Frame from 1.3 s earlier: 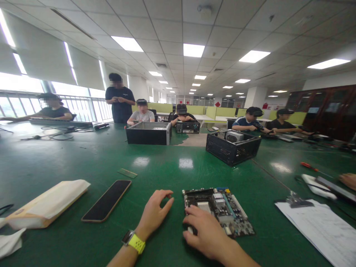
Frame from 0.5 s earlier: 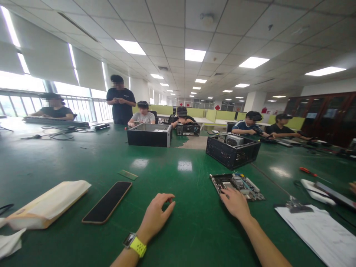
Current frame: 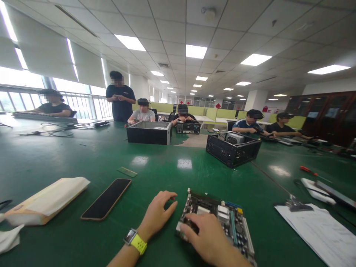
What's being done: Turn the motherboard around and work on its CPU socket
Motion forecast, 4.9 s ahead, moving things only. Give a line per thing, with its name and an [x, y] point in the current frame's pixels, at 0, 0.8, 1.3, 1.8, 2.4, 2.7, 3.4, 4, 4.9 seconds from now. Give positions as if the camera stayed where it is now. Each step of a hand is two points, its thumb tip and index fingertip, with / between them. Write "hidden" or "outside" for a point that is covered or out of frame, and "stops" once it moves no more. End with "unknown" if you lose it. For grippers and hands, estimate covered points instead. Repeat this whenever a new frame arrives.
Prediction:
black motherboard: [214, 222] [204, 239] [204, 239] [206, 239] [240, 198] [249, 190] [213, 220] [198, 237] [197, 240]
left hand: [176, 203]/[179, 198] [179, 209]/[182, 208] [179, 208]/[182, 206] [178, 208]/[181, 203] [174, 204]/[177, 195] [175, 205]/[178, 197] [179, 205]/[181, 194] [179, 211]/[183, 203] [171, 208]/[175, 208]
right hand: [184, 225]/[185, 224] [207, 207]/[203, 207] [187, 222]/[188, 211] outside/[171, 243] [216, 199]/[216, 190] [232, 191]/[232, 189] [181, 227]/[185, 228] [198, 207]/[195, 199] [202, 208]/[198, 208]

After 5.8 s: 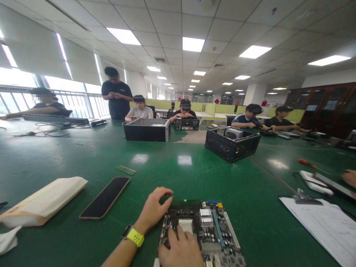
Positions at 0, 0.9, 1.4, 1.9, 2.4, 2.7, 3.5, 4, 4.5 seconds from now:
black motherboard: [198, 233] [233, 183] [206, 225] [204, 233] [203, 235] [202, 236] [202, 234] [218, 206] [237, 177]
left hand: [171, 198]/[173, 196] [171, 195]/[172, 195] [179, 211]/[182, 188] [176, 209]/[181, 193] [174, 203]/[177, 204] [173, 204]/[177, 203] [173, 199]/[175, 199] stops
right hand: [151, 266]/[160, 252] [214, 193]/[216, 190] [205, 195]/[204, 187] [205, 201]/[201, 202] [204, 203]/[199, 203] [205, 204]/[200, 203] outside/[163, 239] [196, 235]/[188, 218] [226, 193]/[226, 185]

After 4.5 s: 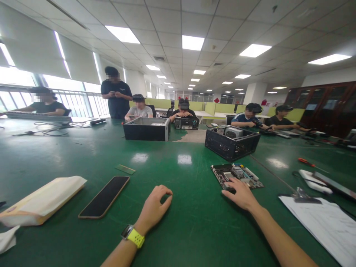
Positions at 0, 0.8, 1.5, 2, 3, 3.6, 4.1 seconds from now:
black motherboard: [236, 177] [206, 223] [202, 240] stops
left hand: [171, 197]/[173, 198] [181, 209]/[180, 190] [174, 211]/[180, 204] [171, 210]/[177, 208] [172, 208]/[176, 209] stops
right hand: [225, 192]/[225, 184] [198, 208]/[196, 197] [202, 207]/[197, 207] stops

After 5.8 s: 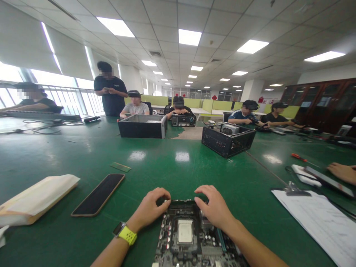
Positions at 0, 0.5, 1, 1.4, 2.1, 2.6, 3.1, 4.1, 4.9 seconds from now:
black motherboard: [197, 235] [199, 232] [214, 205] [238, 176] [224, 198] [215, 214] [210, 235] stops
left hand: [169, 201]/[170, 202] [166, 194]/[168, 196] [166, 194]/[167, 195] [167, 194]/[168, 195] [169, 195]/[170, 197] [170, 196]/[171, 196] [172, 207]/[175, 201] [174, 211]/[173, 208] [174, 207]/[178, 206]
right hand: [197, 200]/[194, 196] outside/[151, 242] [186, 227]/[181, 213] [228, 183]/[229, 179] [199, 201]/[204, 203] [209, 190]/[207, 181] [199, 201]/[196, 201] [212, 201]/[202, 201] [209, 202]/[204, 203]

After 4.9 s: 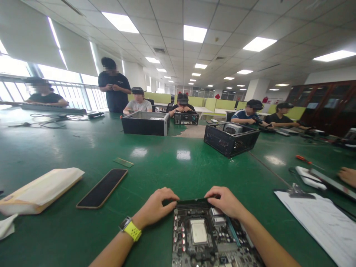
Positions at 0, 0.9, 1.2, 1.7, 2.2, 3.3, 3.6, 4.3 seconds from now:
black motherboard: [210, 234] [210, 234] [211, 231] [225, 189] [232, 171] [213, 205] [212, 208] [206, 232]
left hand: [176, 203]/[179, 203] [176, 207]/[177, 207] [175, 199]/[177, 199] [173, 196]/[175, 197] [173, 196]/[174, 199] [175, 196]/[177, 200] [174, 195]/[177, 195] [176, 204]/[177, 206]
right hand: [210, 200]/[206, 200] [211, 201]/[204, 199] [180, 245]/[179, 217] [202, 204]/[200, 189] [222, 178]/[222, 177] [210, 183]/[210, 177] [209, 188]/[206, 182] [205, 201]/[201, 201]

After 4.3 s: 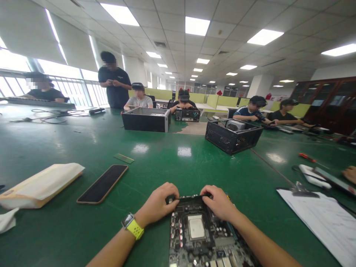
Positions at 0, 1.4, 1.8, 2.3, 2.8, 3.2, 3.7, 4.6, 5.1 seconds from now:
black motherboard: [206, 229] [207, 230] [209, 228] [239, 171] [225, 185] [201, 212] [201, 216] stops
left hand: [177, 201]/[178, 203] [175, 190]/[175, 194] [174, 188]/[174, 192] [175, 190]/[175, 193] [176, 190]/[176, 194] [176, 198]/[180, 184] [175, 198]/[179, 184] [173, 189]/[176, 190] [174, 190]/[176, 190]
right hand: [205, 198]/[202, 199] [203, 196]/[201, 189] [162, 266]/[165, 242] [225, 178]/[230, 174] [204, 202]/[210, 202] [200, 187]/[199, 175] [205, 189]/[201, 189] [203, 189]/[200, 190] [202, 189]/[199, 188]

